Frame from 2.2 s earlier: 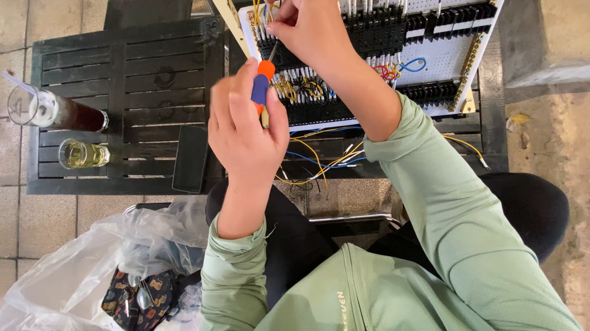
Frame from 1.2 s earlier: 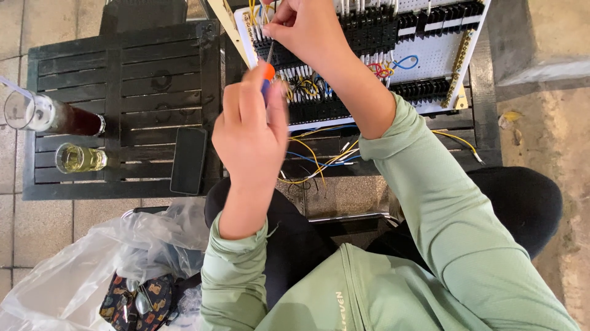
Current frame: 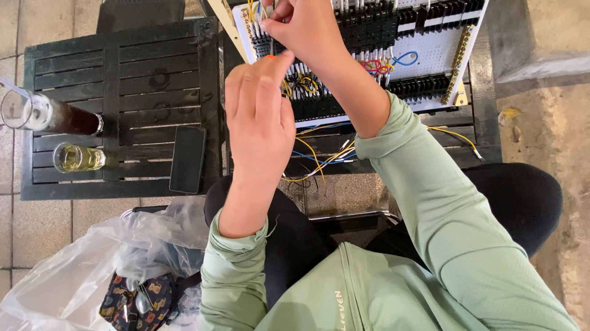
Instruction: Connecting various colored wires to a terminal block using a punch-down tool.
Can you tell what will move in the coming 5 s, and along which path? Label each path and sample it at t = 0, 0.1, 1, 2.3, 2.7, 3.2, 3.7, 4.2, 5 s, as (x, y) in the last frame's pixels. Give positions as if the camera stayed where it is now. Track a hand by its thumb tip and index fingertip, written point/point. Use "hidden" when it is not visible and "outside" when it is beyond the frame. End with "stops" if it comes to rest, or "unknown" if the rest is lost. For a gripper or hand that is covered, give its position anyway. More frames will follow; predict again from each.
orange and blue screwdriver: (270, 57) (272, 67) (259, 57) hidden hidden hidden (202, 42) (251, 69) (333, 89)
short white wire: (264, 11) (264, 10) (264, 11) (264, 15) (262, 13) (265, 2) outside (291, 59) (362, 85)
left hand: (265, 89)/(282, 58) (275, 86)/(264, 49) (266, 62)/(256, 39) (256, 78)/(261, 73) (250, 86)/(255, 73) (236, 74)/(241, 72) (204, 48)/(183, 24) (271, 74)/(254, 59) (353, 107)/(343, 87)
right hand: (266, 24)/(268, 10) (266, 27)/(268, 11) (266, 25)/(268, 11) (266, 24)/(277, 28) (267, 23)/(273, 18) (269, 20)/(286, 26) (266, 6)/(267, 6) (324, 69)/(315, 66) (361, 100)/(362, 80)

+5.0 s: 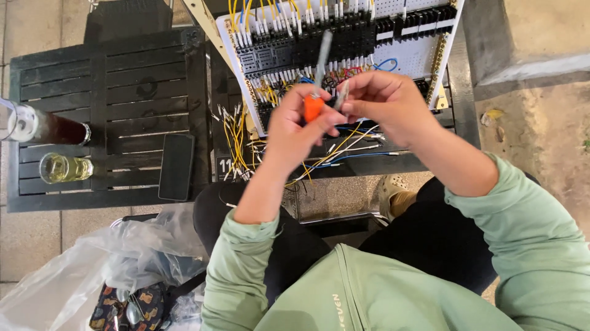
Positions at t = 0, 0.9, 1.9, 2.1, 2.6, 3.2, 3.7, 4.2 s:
orange and blue screwdriver: (314, 99) (214, 91) (252, 75) (251, 66) (250, 66) (251, 75) stops
short white wire: (342, 95) (324, 6) (262, 2) outside outside outside (266, 6) (260, 9)
left hand: (334, 116)/(323, 97) (222, 104)/(204, 66) (257, 93)/(267, 70) (264, 73)/(257, 79) (253, 74)/(244, 75) (252, 92)/(242, 65) (258, 82)/(232, 76) (254, 91)/(235, 71)
right hand: (342, 109)/(343, 89) (300, 33)/(307, 30) (251, 27)/(252, 27) (253, 28)/(257, 24) (263, 20)/(257, 17) (259, 20)/(259, 16) (256, 22)/(251, 26) (253, 26)/(249, 29)

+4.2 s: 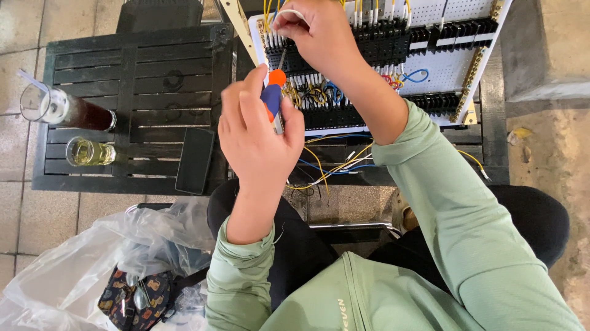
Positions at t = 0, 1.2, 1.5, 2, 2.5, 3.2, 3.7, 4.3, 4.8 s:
short white wire: (290, 11) (294, 9) (294, 13) (292, 16) (293, 15) (291, 16) (281, 16) stops
left hand: (280, 96)/(262, 74) (283, 96)/(262, 77) (281, 94)/(268, 75) (284, 101)/(277, 75) (292, 95)/(270, 78) (274, 98)/(269, 73) (269, 97)/(248, 65) (273, 101)/(274, 65) (279, 99)/(284, 64)
right hand: (282, 28)/(277, 30) (286, 29)/(280, 29) (284, 29)/(279, 28) (284, 33)/(280, 34) (283, 30)/(279, 30) (292, 35)/(281, 37) (282, 27)/(284, 27) stops

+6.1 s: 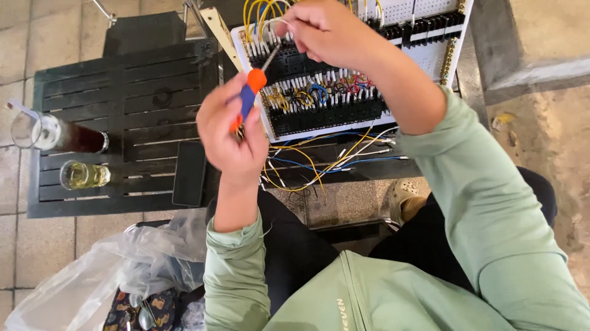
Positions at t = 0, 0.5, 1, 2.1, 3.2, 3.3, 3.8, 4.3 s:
orange and blue screwdriver: (254, 83) (269, 70) (266, 75) (300, 74) (311, 67) (310, 67) (302, 69) (304, 71)
left hand: (252, 114)/(237, 103) (264, 100)/(259, 93) (261, 96)/(250, 85) (313, 97)/(301, 83) (321, 74)/(322, 50) (335, 62)/(310, 50) (312, 81)/(277, 47) (309, 79)/(288, 55)
right hand: (294, 24)/(282, 40) (301, 36)/(302, 18) (299, 30)/(297, 22) (297, 32)/(295, 22) (297, 31)/(297, 20) (298, 30)/(297, 21) (297, 34)/(295, 30) (298, 30)/(296, 31)

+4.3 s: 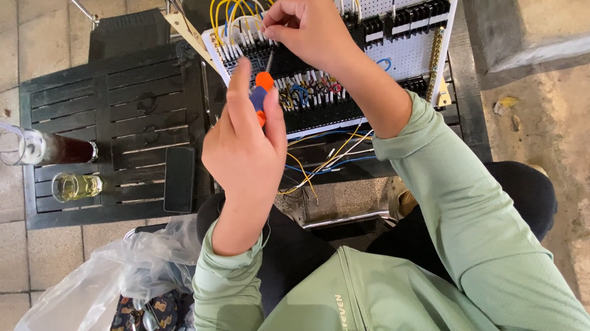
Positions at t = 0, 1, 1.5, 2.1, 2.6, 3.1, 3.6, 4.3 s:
orange and blue screwdriver: (264, 85) (249, 87) (250, 84) (270, 93) (263, 93) (264, 91) (279, 87) (286, 92)
left hand: (270, 93)/(244, 70) (241, 101)/(235, 93) (238, 90)/(236, 90) (274, 103)/(268, 78) (277, 102)/(264, 84) (265, 95)/(265, 82) (307, 104)/(294, 96) (280, 117)/(298, 97)
right hand: (267, 32)/(266, 33) (266, 29)/(267, 31) (268, 36)/(267, 37) (271, 31)/(277, 34) (265, 31)/(273, 34) (267, 31)/(281, 36) (353, 124)/(354, 129) (343, 137)/(336, 135)

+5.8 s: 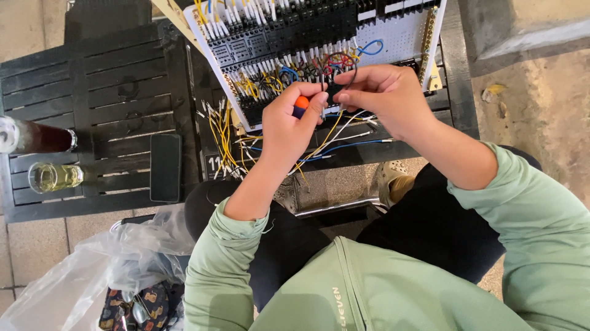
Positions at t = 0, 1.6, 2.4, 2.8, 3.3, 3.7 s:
orange and blue screwdriver: (301, 104) (177, 66) (226, 69) (229, 69) (220, 70) (222, 68)
short black wire: (339, 54) hidden outside outside outside outside
left hand: (323, 96)/(324, 92) (175, 80)/(162, 79) (241, 92)/(226, 79) (239, 89)/(223, 63) (227, 84)/(194, 59) (239, 92)/(186, 63)
right hand: (339, 98)/(337, 81) outside (225, 7)/outside (223, 9)/(222, 2) stops

